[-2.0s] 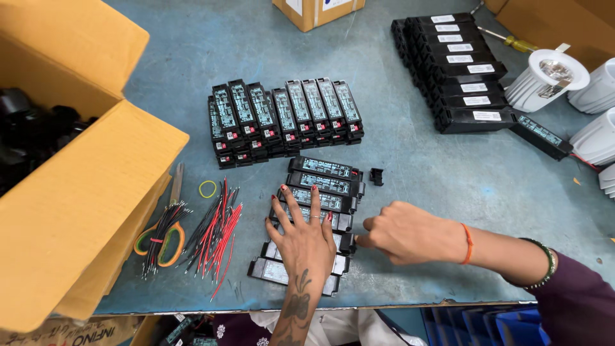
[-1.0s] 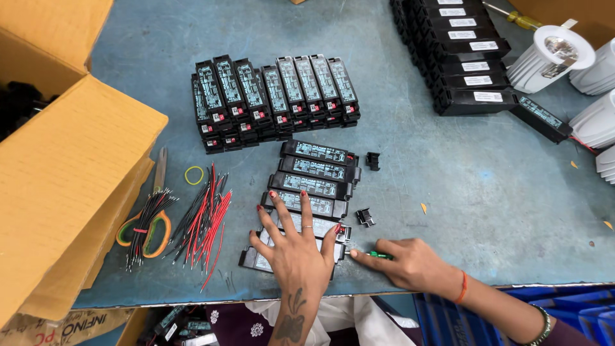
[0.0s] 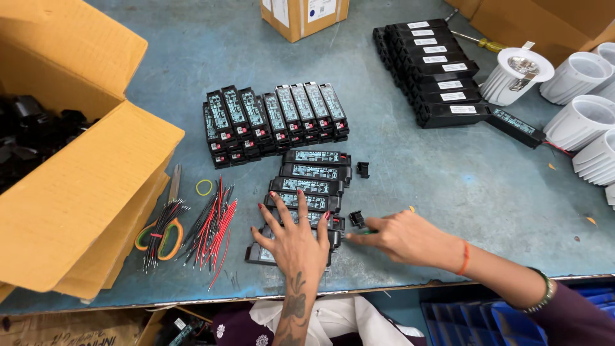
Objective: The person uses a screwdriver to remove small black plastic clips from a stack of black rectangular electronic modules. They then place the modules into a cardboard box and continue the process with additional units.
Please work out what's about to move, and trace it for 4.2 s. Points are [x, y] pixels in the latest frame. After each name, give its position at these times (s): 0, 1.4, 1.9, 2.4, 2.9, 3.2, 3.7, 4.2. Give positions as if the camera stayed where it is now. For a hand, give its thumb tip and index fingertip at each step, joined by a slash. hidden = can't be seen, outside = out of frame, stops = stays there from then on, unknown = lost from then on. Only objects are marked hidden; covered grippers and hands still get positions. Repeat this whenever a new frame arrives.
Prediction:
green-handled screwdriver: [367, 232] [358, 252] [368, 228] [378, 205] [393, 212] stops
small black plastic clip: [325, 261] [325, 261] [330, 254] [340, 257] [336, 259] [334, 260] [356, 212] [361, 209]
left hand: [323, 215]/[298, 190] [322, 235]/[293, 203] [319, 239]/[296, 210] [340, 258]/[312, 217] [315, 199]/[307, 171] stops
right hand: [388, 244]/[347, 235] [368, 268]/[339, 253] [366, 263]/[348, 255] [399, 221]/[378, 199] [327, 271]/[322, 243] [323, 270]/[328, 245] [360, 223]/[359, 212] [346, 245]/[329, 235]

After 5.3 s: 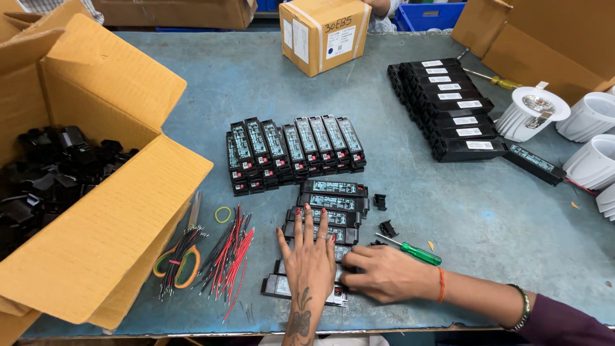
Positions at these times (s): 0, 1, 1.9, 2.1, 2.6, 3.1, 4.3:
small black plastic clip: [341, 274] hidden [379, 319] [369, 345] hidden hidden hidden
left hand: [332, 238]/[322, 208] [331, 239]/[322, 211] [331, 236]/[320, 208] [330, 233]/[320, 205] [331, 233]/[321, 205] [332, 232]/[322, 205] [329, 219]/[324, 192]
right hand: [360, 293]/[356, 281] [354, 300]/[346, 282] [372, 309]/[359, 299] [370, 307]/[350, 299] outside outside [353, 257]/[351, 240]

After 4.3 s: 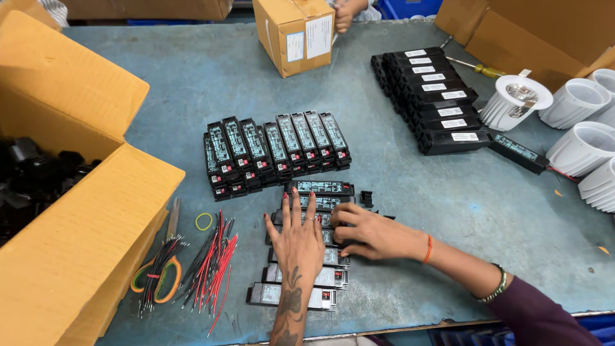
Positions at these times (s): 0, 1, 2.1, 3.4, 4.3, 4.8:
green-handled screwdriver: [396, 251] [396, 251] [396, 251] hidden [413, 233] [452, 223]
small black plastic clip: [362, 251] [362, 251] [362, 251] [362, 251] [362, 251] [389, 249]
small black plastic clip: [339, 237] [350, 248] stops
left hand: [317, 220]/[310, 193] [326, 211]/[319, 187] [325, 214]/[319, 188] [327, 214]/[319, 189] stops
right hand: [342, 259]/[339, 241] [355, 240]/[338, 227] [359, 225]/[349, 217] [361, 265]/[347, 230] [424, 241]/[418, 228] [368, 260]/[366, 211]

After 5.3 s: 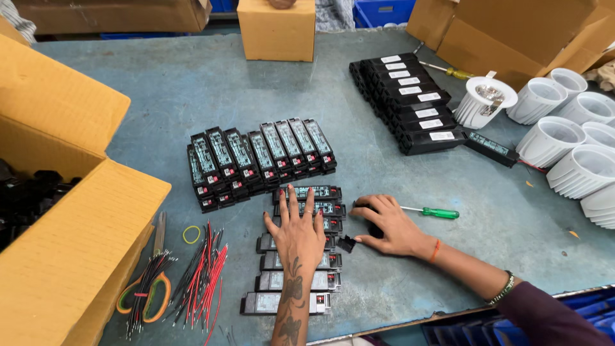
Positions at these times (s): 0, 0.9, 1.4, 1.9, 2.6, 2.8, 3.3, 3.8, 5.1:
row of black electronic modules: [296, 248] [300, 247] [303, 256] [304, 262] [300, 251] [302, 253] [302, 256] [311, 261] [331, 255]
small black plastic clip: [346, 244] [362, 242] hidden hidden hidden hidden hidden hidden hidden
handful of black plastic clips: [372, 223] [366, 233] [378, 209] [196, 115] hidden hidden hidden hidden hidden
left hand: [319, 213]/[309, 189] [322, 213]/[312, 188] [324, 218]/[313, 194] [324, 226]/[312, 203] [318, 216]/[305, 198] [308, 207]/[302, 190] [314, 209]/[307, 191] [309, 211]/[300, 199] [287, 219]/[274, 214]
right hand: [356, 243]/[351, 212] [358, 252]/[353, 228] [368, 221]/[366, 202] [156, 150]/[148, 108] [228, 198]/[219, 176] [326, 253]/[324, 235] [284, 319]/[285, 283] [310, 330]/[300, 294] [370, 305]/[381, 268]

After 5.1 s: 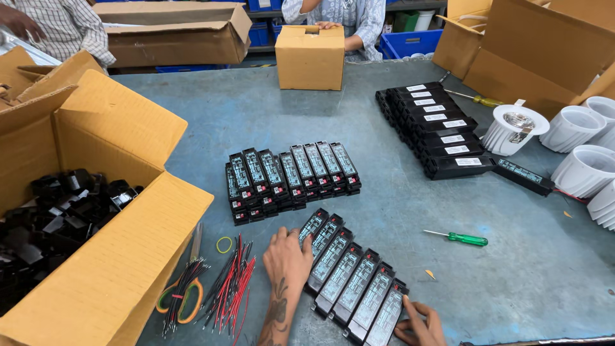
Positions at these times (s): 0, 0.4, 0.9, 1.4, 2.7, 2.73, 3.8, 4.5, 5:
row of black electronic modules: [350, 276] [354, 277] [351, 278] [350, 266] [334, 256] [335, 256] [333, 257] [338, 257] [339, 258]
left hand: [308, 237]/[296, 231] [307, 243]/[295, 234] [308, 236]/[299, 215] [308, 252]/[295, 231] [326, 289]/[291, 269] [328, 288]/[295, 267] [369, 233]/[364, 206] [307, 240]/[293, 212] [327, 266]/[302, 233]
right hand: [389, 331]/[401, 294] [399, 325]/[415, 288] [387, 327]/[414, 286] [395, 275]/[408, 237] [367, 234]/[359, 204] [370, 233]/[363, 204] [376, 283]/[374, 279] [392, 262]/[399, 223] [377, 274]/[384, 210]

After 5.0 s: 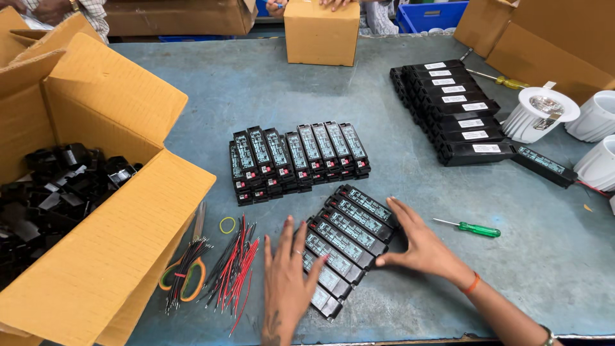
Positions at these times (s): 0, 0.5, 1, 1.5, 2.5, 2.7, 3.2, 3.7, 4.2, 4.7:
green-handled screwdriver: [472, 228] [472, 228] [472, 228] [451, 214] [421, 218] [411, 221] [403, 228] [409, 241] [415, 253] [411, 259]
row of black electronic modules: [339, 247] [327, 240] [331, 251] [324, 248] stops
left hand: [326, 256]/[301, 221] [350, 281]/[337, 246] [359, 229]/[347, 207] [374, 211]/[366, 188] [382, 213]/[367, 194] [384, 216]/[369, 197] [384, 222]/[370, 199] [381, 221]/[373, 201] [396, 226]/[377, 209] [387, 211]/[383, 208]
right hand: [379, 264]/[389, 198] [357, 238]/[358, 191] [423, 218]/[425, 190] [449, 229]/[440, 213] [425, 233]/[406, 217] [423, 233]/[404, 218] [422, 244]/[396, 225] [404, 223]/[391, 223] [438, 259]/[418, 242] [438, 266]/[414, 254]

